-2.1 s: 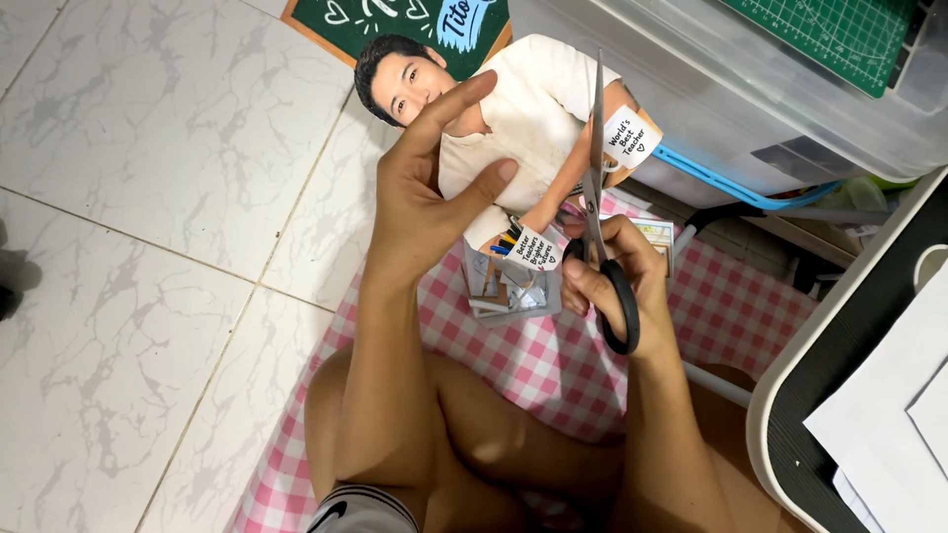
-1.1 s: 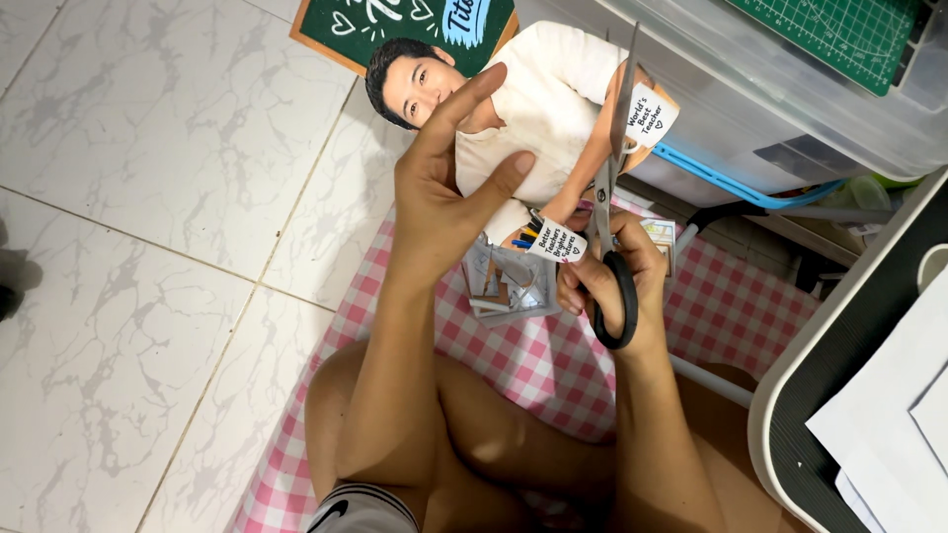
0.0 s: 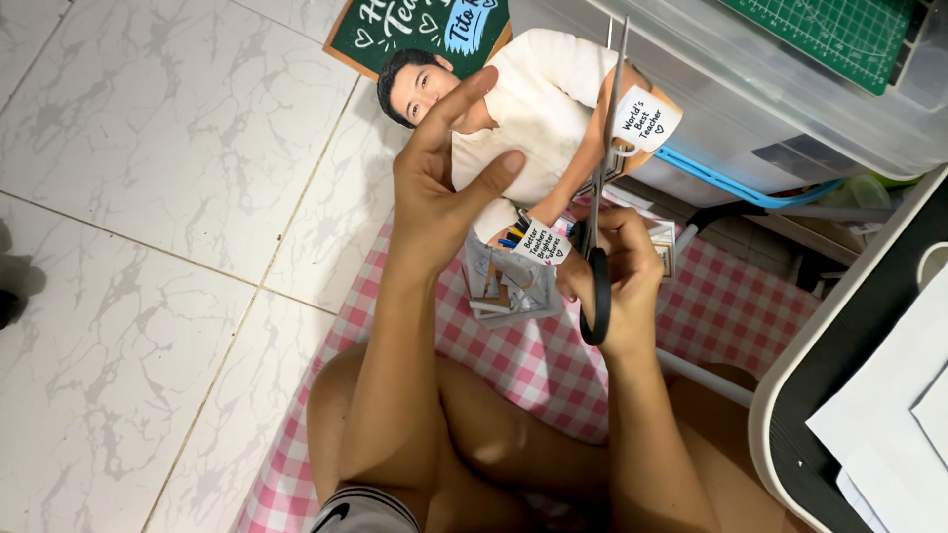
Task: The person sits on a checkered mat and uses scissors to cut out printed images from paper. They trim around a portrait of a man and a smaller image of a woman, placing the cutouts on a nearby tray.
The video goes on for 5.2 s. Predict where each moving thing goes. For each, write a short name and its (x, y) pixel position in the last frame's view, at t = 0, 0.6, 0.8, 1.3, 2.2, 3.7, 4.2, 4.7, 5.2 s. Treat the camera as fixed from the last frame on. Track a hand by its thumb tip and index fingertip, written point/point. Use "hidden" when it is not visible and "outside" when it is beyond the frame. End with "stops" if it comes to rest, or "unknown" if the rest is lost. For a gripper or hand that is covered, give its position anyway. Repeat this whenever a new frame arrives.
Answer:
printed portrait cutout with green chalkboard sign: (495, 101) (509, 100) (511, 101) (522, 109) (522, 110) (465, 109) (481, 117) stops
black-handled scissors: (595, 200) (613, 186) (615, 181) (629, 166) (628, 169) (590, 216) (595, 204) (595, 210) (595, 212)
left hand: (522, 160)/(487, 84) (541, 160)/(506, 90) (541, 158)/(508, 94) (549, 163)/(516, 101) (547, 168)/(514, 97) (495, 156)/(478, 97) (510, 163)/(493, 99) (506, 167)/(492, 96) (503, 167)/(489, 97)
right hand: (563, 253)/(582, 228) (579, 238)/(582, 231) (576, 236)/(581, 230) (577, 230)/(583, 234) (563, 227)/(568, 227) (576, 259)/(555, 232) (598, 250)/(559, 224) (598, 258)/(565, 234) (595, 263)/(570, 241)

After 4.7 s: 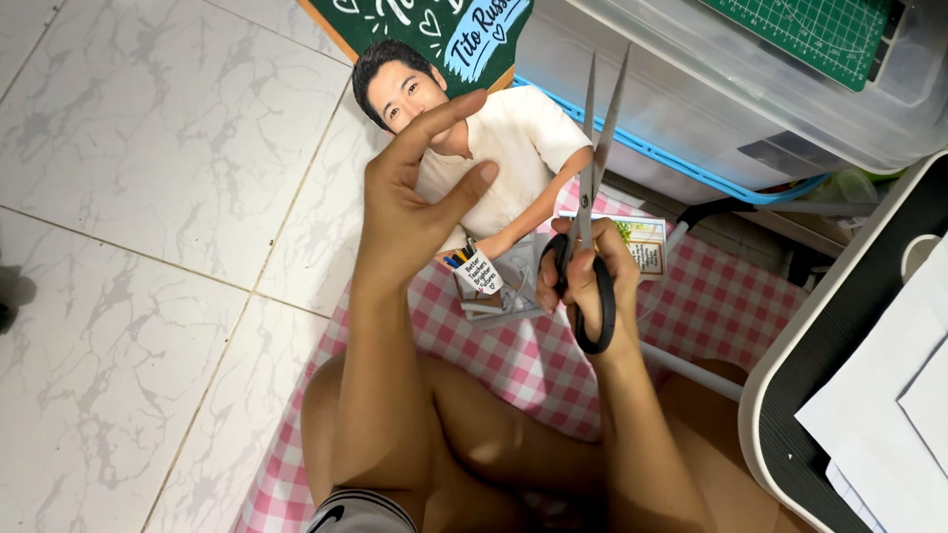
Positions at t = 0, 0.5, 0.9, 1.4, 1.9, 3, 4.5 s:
printed portrait cutout with green chalkboard sign: (465, 121) (463, 120) (456, 121) (457, 125) (496, 152) (640, 326) (816, 385)
black-handled scissors: (585, 209) (585, 211) (582, 213) (621, 196) (643, 171) (756, 284) (934, 370)
left hand: (494, 168)/(478, 98) (492, 169)/(475, 99) (484, 172)/(466, 100) (479, 174)/(469, 107) (502, 199)/(509, 141) (623, 330)/(646, 318) (673, 508)/(724, 458)
right hand: (587, 257)/(557, 234) (585, 262)/(562, 241) (577, 265)/(560, 242) (595, 226)/(587, 207) (573, 219)/(606, 182) (679, 310)/(760, 289) (870, 357)/(915, 343)

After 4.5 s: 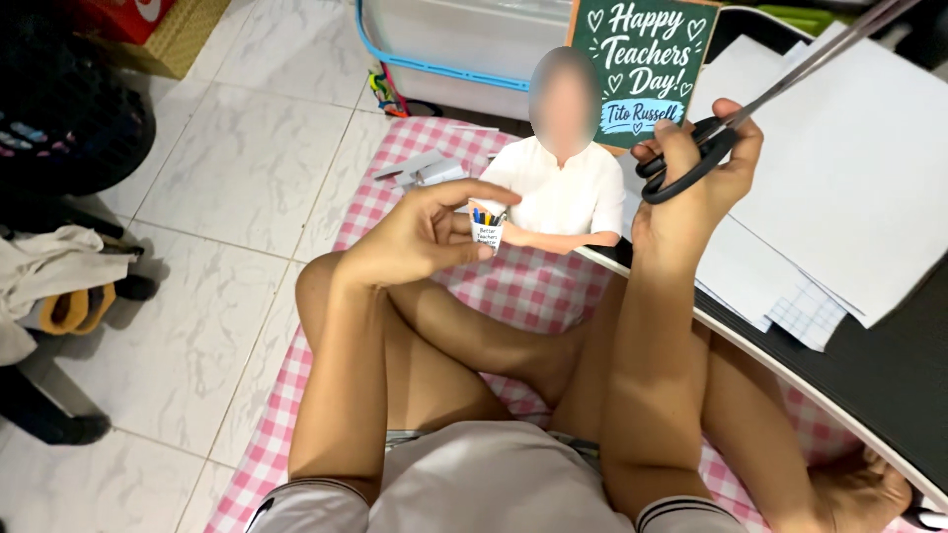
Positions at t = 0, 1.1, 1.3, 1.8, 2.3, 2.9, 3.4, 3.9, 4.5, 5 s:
printed portrait cutout with green chalkboard sign: (590, 136) (556, 164) (571, 160) (535, 121) (534, 114) (528, 125) (523, 109) (444, 49) (451, 55) (453, 71)
black-handled scissors: (736, 118) (705, 117) (732, 112) (700, 144) (687, 139) (688, 140) (704, 102) (620, 165) (572, 187) (574, 186)
left hand: (495, 256)/(521, 202) (528, 158)/(531, 144) (539, 166)/(541, 146) (520, 126)/(521, 118) (517, 123)/(517, 110) (520, 136)/(514, 107) (536, 169)/(520, 122) (484, 86)/(467, 50) (501, 84)/(472, 54) (502, 98)/(480, 69)
right hand: (667, 123)/(716, 105) (637, 135)/(686, 106) (659, 125)/(708, 100) (640, 162)/(669, 140) (615, 178)/(652, 142) (616, 180)/(653, 145) (632, 130)/(674, 101) (626, 190)/(587, 176) (579, 225)/(546, 208) (580, 220)/(546, 208)

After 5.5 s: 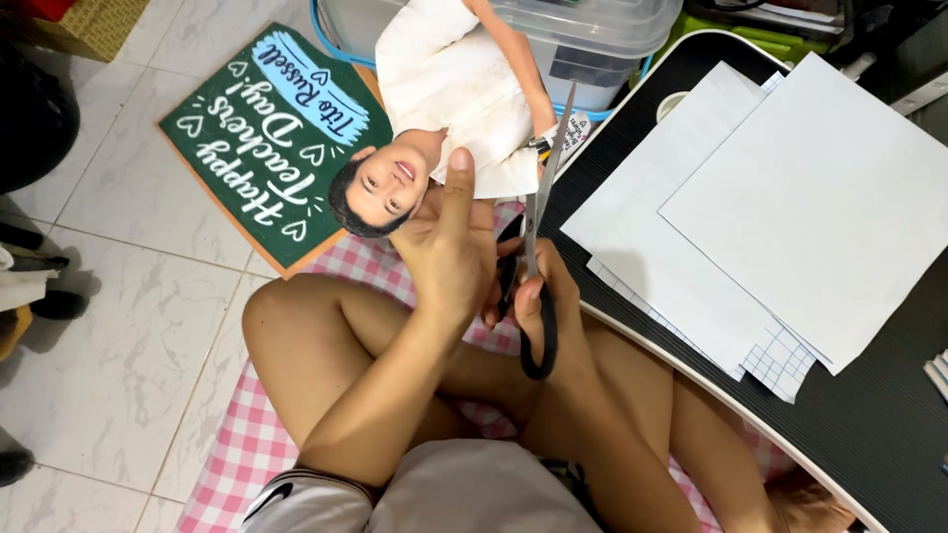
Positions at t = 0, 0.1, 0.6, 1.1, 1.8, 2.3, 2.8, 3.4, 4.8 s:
printed portrait cutout with green chalkboard sign: (396, 141) (400, 145) (397, 153) (400, 163) (344, 149) (303, 103) (299, 86) stops
black-handled scissors: (532, 240) (536, 237) (541, 229) (539, 228) (482, 194) (414, 143) (408, 131) stops
left hand: (460, 160)/(443, 140) (465, 178)/(457, 154) (477, 175)/(481, 169) (478, 181)/(493, 185) (420, 156)/(415, 145) (348, 107)/(319, 108) (323, 84)/(311, 92) (325, 81)/(309, 88) (323, 82)/(310, 81)
right hand: (537, 289)/(501, 257) (544, 283)/(503, 251) (541, 274)/(512, 247) (532, 277)/(512, 250) (467, 233)/(467, 218) (394, 160)/(407, 166) (393, 148)/(407, 161) (391, 146)/(404, 160) (390, 155)/(408, 165)

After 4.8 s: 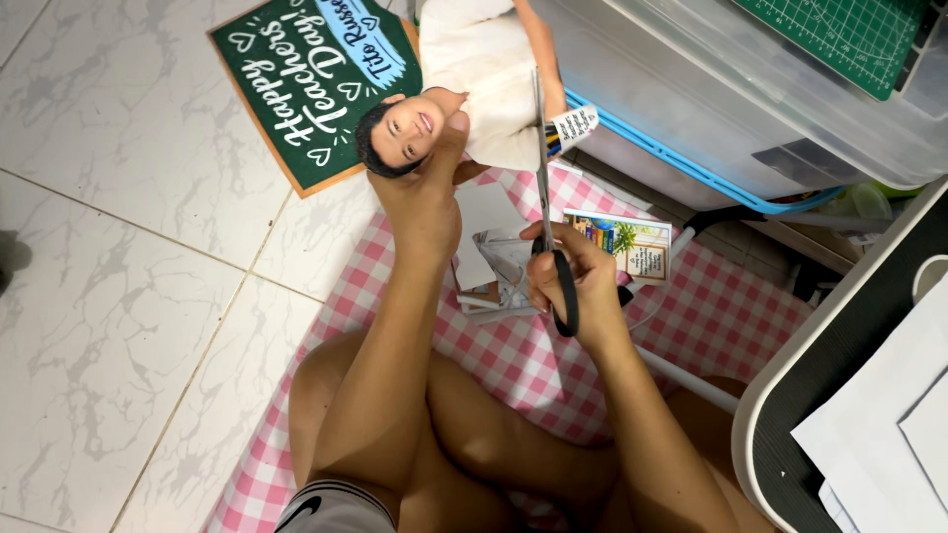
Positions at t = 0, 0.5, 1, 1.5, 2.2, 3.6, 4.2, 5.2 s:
printed portrait cutout with green chalkboard sign: (419, 99) (442, 104) (442, 103) (440, 101) (461, 106) (470, 108) (457, 106) (470, 114)
black-handled scissors: (545, 212) (554, 205) (554, 202) (554, 203) (566, 195) (574, 192) (563, 198) (567, 199)
left hand: (457, 119)/(421, 92) (478, 127)/(467, 109) (476, 129)/(458, 108) (476, 127)/(451, 101) (493, 135)/(486, 118) (503, 141)/(501, 130) (489, 130)/(481, 124) (503, 136)/(497, 140)
right hand: (534, 252)/(526, 238) (555, 244)/(525, 233) (542, 244)/(528, 233) (535, 247)/(527, 237) (558, 230)/(535, 224) (561, 229)/(540, 237) (544, 237)/(533, 239) (552, 234)/(537, 241)

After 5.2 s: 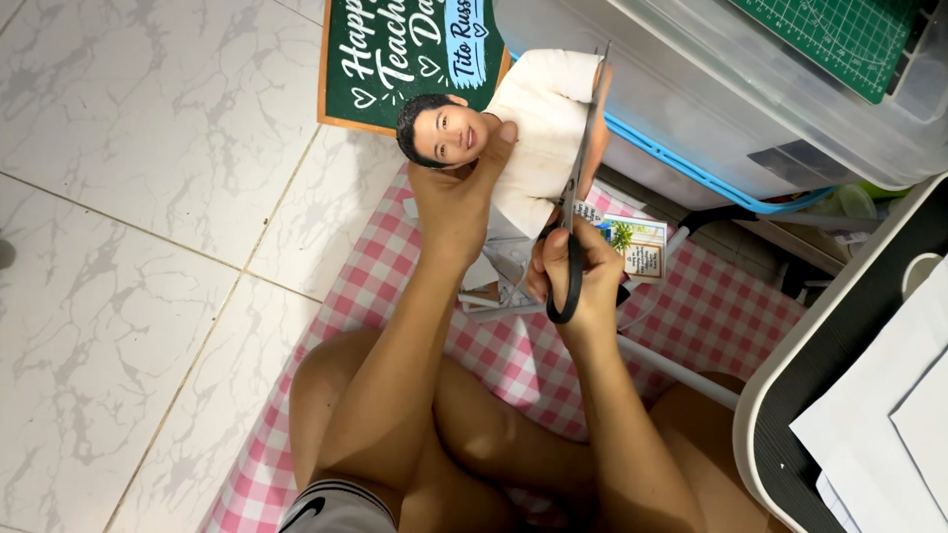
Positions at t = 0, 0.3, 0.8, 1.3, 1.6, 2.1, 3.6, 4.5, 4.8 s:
printed portrait cutout with green chalkboard sign: (476, 110) (498, 121) (495, 119) (508, 125) (507, 122) (496, 111) (492, 115) (515, 138) (518, 145)
black-handled scissors: (570, 195) (586, 190) (583, 191) (596, 190) (594, 188) (588, 196) (594, 221) (650, 213) (643, 197)
left hand: (509, 133)/(502, 136) (524, 144)/(516, 145) (520, 141)/(515, 142) (529, 149)/(523, 145) (528, 146)/(521, 144) (512, 136)/(492, 112) (502, 142)/(482, 103) (492, 146)/(502, 153) (473, 133)/(494, 120)
right hand: (556, 230)/(540, 237) (585, 217)/(551, 228) (571, 221)/(545, 230) (600, 218)/(556, 225) (584, 217)/(561, 235) (569, 230)/(549, 225) (583, 262)/(562, 252) (601, 232)/(616, 211) (578, 233)/(606, 201)

